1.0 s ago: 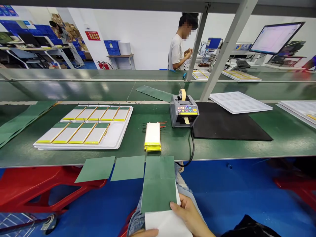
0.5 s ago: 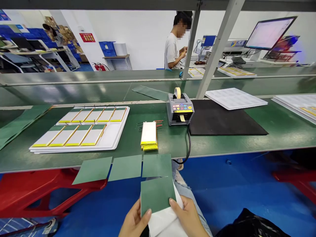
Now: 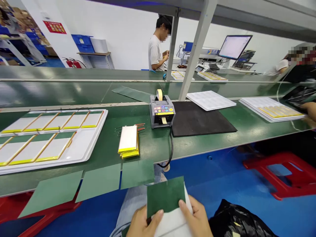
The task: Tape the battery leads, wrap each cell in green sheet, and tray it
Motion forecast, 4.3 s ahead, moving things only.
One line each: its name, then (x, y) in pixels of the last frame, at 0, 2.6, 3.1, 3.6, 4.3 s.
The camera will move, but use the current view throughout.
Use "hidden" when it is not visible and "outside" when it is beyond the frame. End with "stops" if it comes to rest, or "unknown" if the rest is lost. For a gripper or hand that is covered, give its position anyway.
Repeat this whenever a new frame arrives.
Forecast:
green insulation sheet: (166, 196) hidden hidden (260, 189) hidden
white backing paper: (174, 224) hidden hidden (247, 164) (216, 186)

